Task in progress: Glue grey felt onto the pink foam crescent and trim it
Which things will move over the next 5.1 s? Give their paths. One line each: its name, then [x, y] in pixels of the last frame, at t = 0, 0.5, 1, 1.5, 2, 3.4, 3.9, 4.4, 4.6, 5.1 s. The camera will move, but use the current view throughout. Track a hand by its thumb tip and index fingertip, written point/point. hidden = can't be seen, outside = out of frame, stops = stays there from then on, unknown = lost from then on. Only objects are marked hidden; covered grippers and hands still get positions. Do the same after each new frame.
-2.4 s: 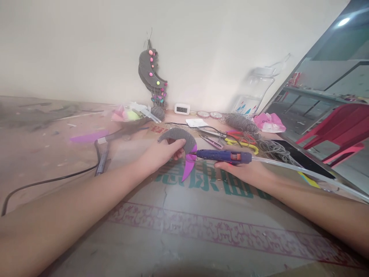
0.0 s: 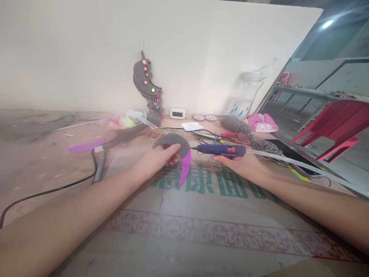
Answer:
pink foam crescent partly covered in grey: [183, 145] [184, 146] [185, 147] [185, 147] [185, 147] [186, 148] [183, 145] [186, 148] [187, 149] [189, 151]
blue hot glue gun: [223, 151] [232, 128] [208, 113] [204, 118] stops
left hand: [182, 145]/[178, 159] [180, 145]/[177, 160] [181, 146]/[178, 161] [181, 147]/[178, 161] [182, 146]/[178, 161] [182, 147]/[178, 161] [179, 143]/[177, 159] [183, 147]/[179, 162] [184, 149]/[179, 165] [187, 151]/[179, 168]
right hand: [213, 156]/[214, 153] [226, 134]/[224, 148] [205, 118]/[207, 119] [206, 123]/[207, 121] [208, 127]/[207, 120] [214, 125]/[215, 125] [193, 177]/[190, 167] [200, 154]/[199, 159] stops

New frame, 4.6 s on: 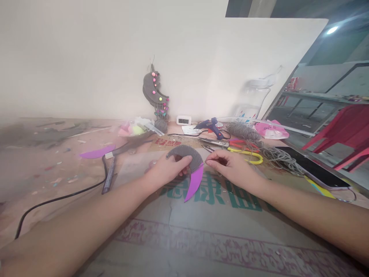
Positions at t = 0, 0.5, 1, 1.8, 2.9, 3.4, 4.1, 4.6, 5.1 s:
left hand: [192, 157]/[187, 172] [195, 159]/[188, 176] [195, 159]/[189, 176] [200, 164]/[195, 161] [201, 174]/[205, 157] [200, 170]/[200, 154] [203, 172]/[202, 154] [204, 176]/[205, 153] [199, 157]/[191, 170]
right hand: [208, 161]/[208, 166] [208, 161]/[207, 165] [213, 154]/[204, 156] [206, 160]/[210, 167] [203, 161]/[204, 167] [203, 173]/[203, 174] [206, 167]/[204, 172] [206, 163]/[205, 168] [207, 158]/[211, 167]

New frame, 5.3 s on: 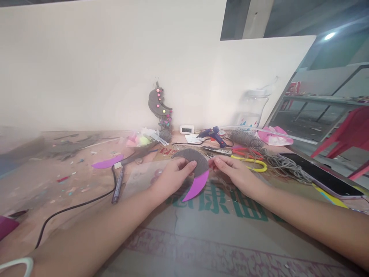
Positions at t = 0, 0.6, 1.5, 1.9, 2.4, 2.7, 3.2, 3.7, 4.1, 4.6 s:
pink foam crescent partly covered in grey: [200, 162] [199, 160] [199, 160] [183, 151] [180, 149] [188, 152] [191, 153] [195, 156] [195, 159] [190, 153]
left hand: [197, 161]/[191, 175] [195, 159]/[190, 173] [196, 160]/[191, 173] [181, 151]/[178, 160] [178, 150]/[176, 158] [185, 153]/[181, 164] [188, 154]/[184, 164] [194, 157]/[195, 165] [194, 159]/[201, 157] [190, 156]/[188, 164]
right hand: [213, 159]/[208, 168] [213, 162]/[208, 171] [209, 170]/[205, 171] [222, 169]/[214, 171] [237, 159]/[229, 151] [212, 154]/[207, 147] [196, 165]/[197, 167] [204, 163]/[209, 167] [207, 167]/[204, 169] [205, 171]/[204, 161]

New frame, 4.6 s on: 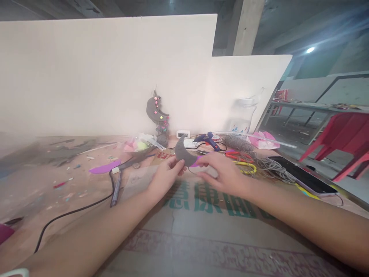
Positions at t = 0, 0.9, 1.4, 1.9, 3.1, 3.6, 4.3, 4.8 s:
blue hot glue gun: [206, 138] [206, 137] [229, 133] [223, 171] [220, 175] [221, 174] [221, 174] [222, 171]
right hand: [199, 173]/[198, 164] [207, 144]/[208, 141] [221, 141]/[221, 145] [214, 178]/[216, 177] [211, 180]/[220, 181] [212, 180]/[219, 180] [212, 178]/[218, 179] [214, 176]/[217, 177]

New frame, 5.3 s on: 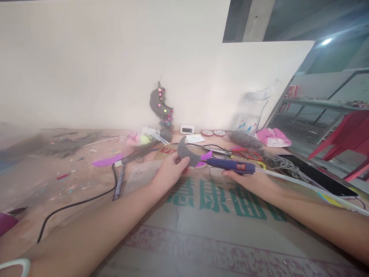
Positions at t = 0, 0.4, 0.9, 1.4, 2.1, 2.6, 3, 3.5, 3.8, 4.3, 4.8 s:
pink foam crescent partly covered in grey: [189, 155] [190, 156] [190, 157] [191, 157] [190, 156] [190, 157] [190, 157] [189, 156] [191, 159] [198, 164] [199, 165]
blue hot glue gun: [232, 165] [233, 163] [231, 162] [237, 129] [209, 132] stops
left hand: [190, 159]/[188, 165] [191, 159]/[188, 166] [193, 160]/[189, 166] [191, 159]/[188, 165] [191, 158]/[188, 164] [190, 157]/[188, 163] [190, 156]/[188, 162] [190, 155]/[189, 161] [192, 160]/[191, 162] [199, 168]/[196, 164] [200, 171]/[195, 166]
right hand: [224, 170]/[223, 166] [223, 168]/[223, 163] [224, 166]/[223, 163] [232, 133]/[231, 147] [209, 137]/[210, 136] [217, 145]/[216, 141] [212, 170]/[213, 162] [201, 180]/[201, 184] [209, 170]/[203, 171] [212, 161]/[214, 170] [211, 163]/[212, 171]

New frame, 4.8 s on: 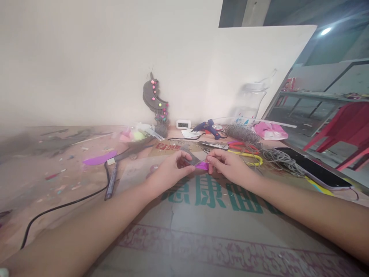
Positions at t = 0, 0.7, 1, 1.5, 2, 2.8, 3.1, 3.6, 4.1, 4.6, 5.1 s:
pink foam crescent partly covered in grey: [194, 160] [192, 158] [190, 157] [192, 158] [194, 160] [193, 148] [194, 148] [193, 150] [187, 153] [190, 159] [192, 162]
left hand: [195, 167]/[191, 162] [189, 159]/[189, 160] [185, 157]/[187, 157] [186, 160]/[188, 159] [189, 161]/[191, 161] [191, 160]/[193, 150] [191, 161]/[193, 151] [190, 158]/[193, 152] [185, 152]/[183, 141] [188, 153]/[190, 145] [190, 156]/[192, 148]
right hand: [207, 158]/[208, 167] [208, 159]/[210, 165] [208, 160]/[208, 165] [208, 160]/[209, 166] [213, 152]/[208, 145] [212, 155]/[218, 164] [211, 155]/[216, 164] [212, 156]/[217, 164] [208, 164]/[210, 170] [207, 168]/[202, 164] [206, 170]/[207, 173]

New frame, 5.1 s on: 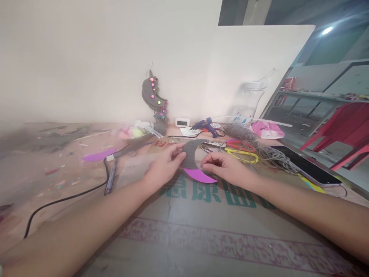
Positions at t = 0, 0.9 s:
pink foam crescent partly covered in grey: [190, 158] [186, 152]
left hand: [188, 153]/[191, 145] [185, 149]/[183, 141]

